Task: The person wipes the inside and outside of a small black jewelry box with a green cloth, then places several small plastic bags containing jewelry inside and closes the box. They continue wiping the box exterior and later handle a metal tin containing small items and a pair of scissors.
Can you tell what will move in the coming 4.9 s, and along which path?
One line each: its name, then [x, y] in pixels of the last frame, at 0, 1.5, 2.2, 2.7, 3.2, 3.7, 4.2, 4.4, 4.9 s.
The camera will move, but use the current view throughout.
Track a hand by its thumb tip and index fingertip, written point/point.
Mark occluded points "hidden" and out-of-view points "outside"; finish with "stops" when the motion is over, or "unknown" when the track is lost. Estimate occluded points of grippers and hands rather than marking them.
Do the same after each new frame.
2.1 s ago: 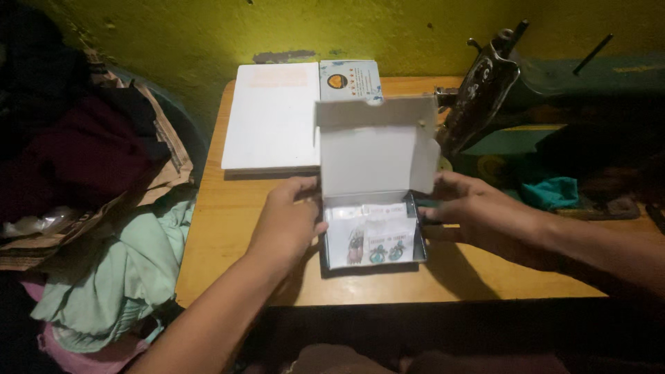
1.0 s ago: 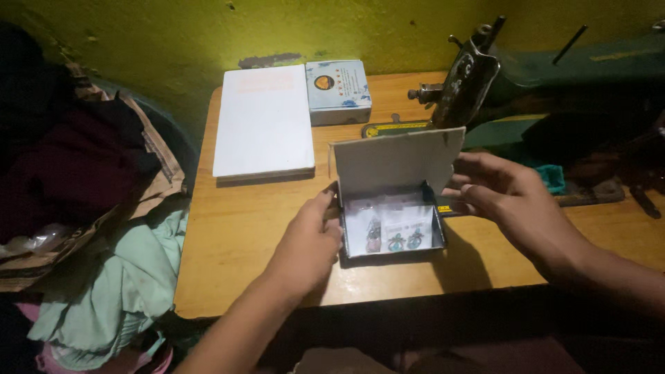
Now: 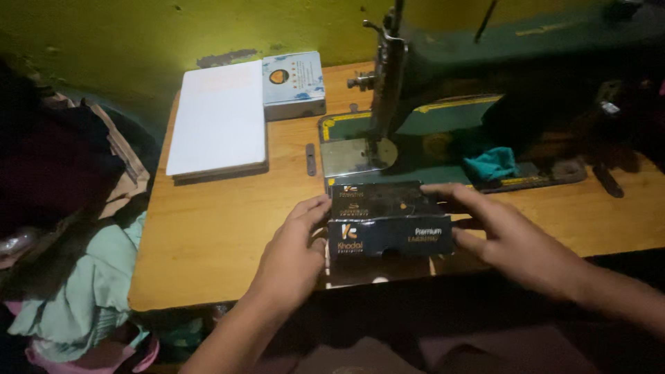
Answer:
small black jewelry box: [387, 223] [404, 206] [393, 188] [393, 199] [409, 214] [441, 230] [435, 216] [428, 183] [408, 193]
green cloth: [492, 164] [492, 164] [492, 164] [492, 164] [492, 164] [492, 164] [492, 164] [492, 164] [474, 135]
left hand: [321, 240]/[333, 195] [369, 225]/[334, 183] [356, 213]/[318, 160] [354, 215]/[316, 167] [366, 205]/[330, 200] [453, 256]/[393, 189] [472, 251]/[403, 159] [431, 247]/[439, 149] [393, 252]/[353, 145]
right hand: [444, 234]/[418, 186] [447, 226]/[441, 194] [455, 197]/[459, 146] [445, 191]/[440, 128] [474, 208]/[466, 182] [479, 194]/[475, 171] [464, 173]/[456, 163] [474, 174]/[464, 157] [457, 157]/[446, 119]

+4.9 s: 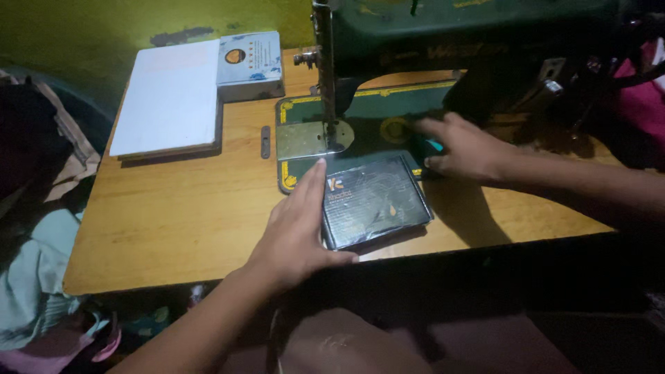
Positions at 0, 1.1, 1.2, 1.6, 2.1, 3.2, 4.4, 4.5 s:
small black jewelry box: [374, 203] [305, 230] [289, 237] [226, 235] [225, 222] [220, 219] [226, 216] [220, 219]
green cloth: [433, 145] [270, 211] [231, 204] [142, 237] [50, 256] [73, 212] [124, 200] [41, 196]
left hand: [359, 263]/[318, 154] [280, 288]/[267, 192] [265, 293]/[256, 198] [203, 289]/[189, 196] [204, 285]/[178, 185] [210, 273]/[189, 180] [186, 276]/[202, 189] [185, 277]/[198, 187]
right hand: [428, 165]/[418, 127] [327, 253]/[308, 208] [297, 243]/[287, 197] [262, 268]/[225, 221] [198, 286]/[187, 260] [224, 223]/[193, 202] [258, 227]/[242, 189] [205, 259]/[186, 188]

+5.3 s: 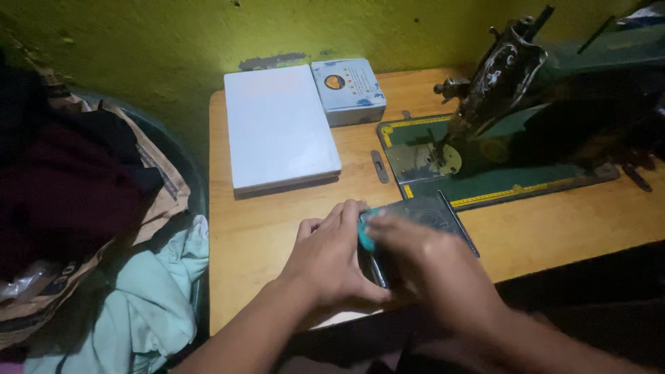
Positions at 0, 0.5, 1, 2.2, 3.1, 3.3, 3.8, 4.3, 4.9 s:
small black jewelry box: [418, 237] [404, 238] [407, 242] [402, 242] [396, 246] [387, 247] [390, 250] [416, 260] [427, 261]
green cloth: [368, 230] [393, 212] [422, 220] [406, 237] [384, 213] [367, 244] [378, 231] [416, 241] [432, 256]
left hand: [388, 300]/[358, 211] [382, 302]/[357, 208] [386, 307]/[355, 211] [383, 310]/[351, 215] [376, 306]/[357, 213] [360, 307]/[350, 211] [369, 308]/[351, 210] [385, 320]/[364, 219] [396, 320]/[369, 218]
right hand: [405, 272]/[374, 230] [433, 247]/[401, 206] [446, 233]/[417, 210] [459, 264]/[407, 236] [431, 240]/[384, 194] [411, 267]/[384, 242] [413, 263]/[389, 244] [454, 293]/[417, 236] [460, 266]/[419, 243]

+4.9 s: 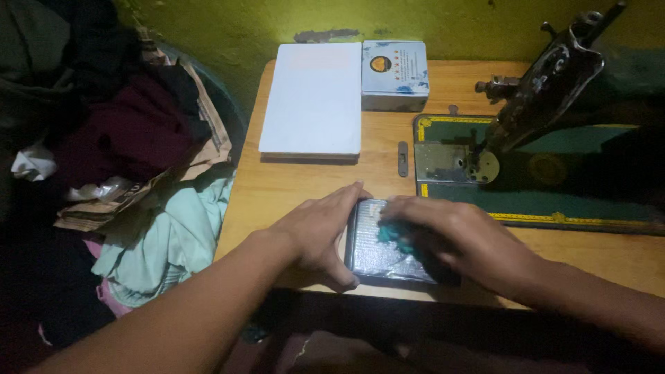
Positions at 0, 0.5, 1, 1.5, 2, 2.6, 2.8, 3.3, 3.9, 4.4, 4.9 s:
small black jewelry box: [400, 244] [402, 241] [395, 234] [389, 237] [398, 230] [399, 227] [402, 223] [395, 222] [395, 225] [393, 230] [392, 230]
green cloth: [397, 237] [405, 226] [376, 277] [363, 226] [423, 217] [400, 235] [361, 239] [434, 244] [358, 239] [391, 203] [398, 242]
left hand: [349, 285]/[359, 191] [350, 278]/[363, 198] [344, 280]/[363, 204] [350, 275]/[359, 182] [349, 277]/[354, 179] [349, 272]/[362, 182] [346, 267]/[362, 186] [349, 262]/[364, 189] [346, 261]/[365, 186] [342, 269]/[362, 194] [343, 270]/[361, 195]
right hand: [425, 255]/[384, 220] [430, 237]/[397, 206] [417, 291]/[370, 254] [392, 269]/[350, 209] [453, 244]/[421, 199] [423, 280]/[397, 237] [391, 262]/[360, 233] [467, 262]/[428, 233] [389, 260]/[357, 227] [429, 222]/[389, 191] [416, 309]/[394, 246]

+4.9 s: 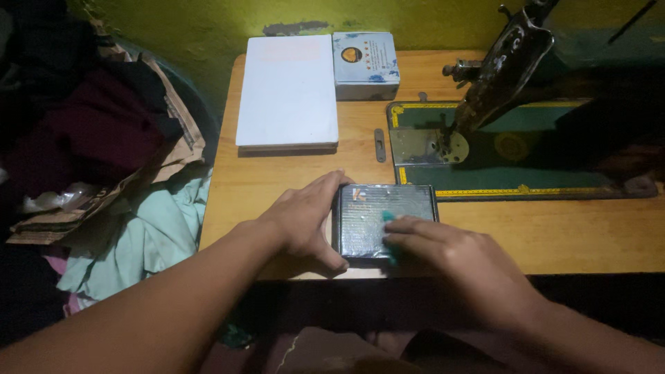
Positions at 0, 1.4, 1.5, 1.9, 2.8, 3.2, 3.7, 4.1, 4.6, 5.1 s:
small black jewelry box: [387, 223] [393, 218] [393, 218] [393, 218] [393, 218] [393, 218] [393, 218] [379, 228] [422, 215] [387, 203]
green cloth: [391, 235] [473, 199] [472, 198] [471, 201] [466, 193] [464, 193] [465, 201] [466, 200] [469, 191] [445, 160]
left hand: [339, 269]/[347, 192] [395, 343]/[391, 356] [398, 343]/[392, 357] [402, 339]/[392, 353] [412, 329]/[394, 345] [410, 328]/[395, 344] [408, 244]/[399, 250] [415, 307]/[401, 189] [436, 255]/[396, 146] [417, 238]/[375, 127]
right hand: [415, 296]/[387, 238] [491, 185]/[472, 204] [492, 187]/[475, 203] [491, 190]/[473, 206] [485, 181]/[470, 197] [481, 182]/[468, 196] [484, 190]/[469, 207] [485, 188]/[470, 201] [489, 196]/[469, 176] [462, 164]/[435, 148]

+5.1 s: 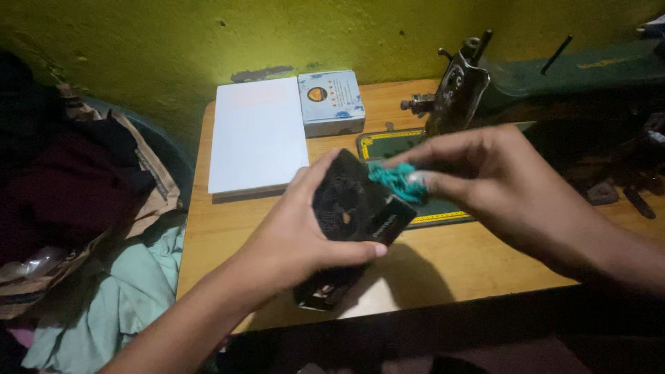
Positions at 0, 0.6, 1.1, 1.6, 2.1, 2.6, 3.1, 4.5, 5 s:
small black jewelry box: [351, 226] [368, 239] [431, 244] [522, 266] [561, 238] [556, 254] [584, 245] [493, 264] [469, 268]
green cloth: [399, 182] [427, 203] [507, 187] [560, 145] [630, 113] [658, 152] [663, 169] [538, 260] [523, 179]
left hand: [379, 257]/[335, 155] [391, 283]/[351, 166] [470, 278]/[403, 158] [614, 276]/[529, 180] [642, 251]/[517, 107] [592, 241]/[495, 146] [565, 139]/[558, 189] [435, 184]/[458, 212] [436, 182]/[467, 202]
right hand: [414, 184]/[389, 171] [439, 206]/[412, 186] [528, 192]/[499, 171] [593, 142]/[551, 123] outside/[614, 99] outside/[661, 148] outside [587, 280]/[515, 234] [532, 179]/[512, 157]

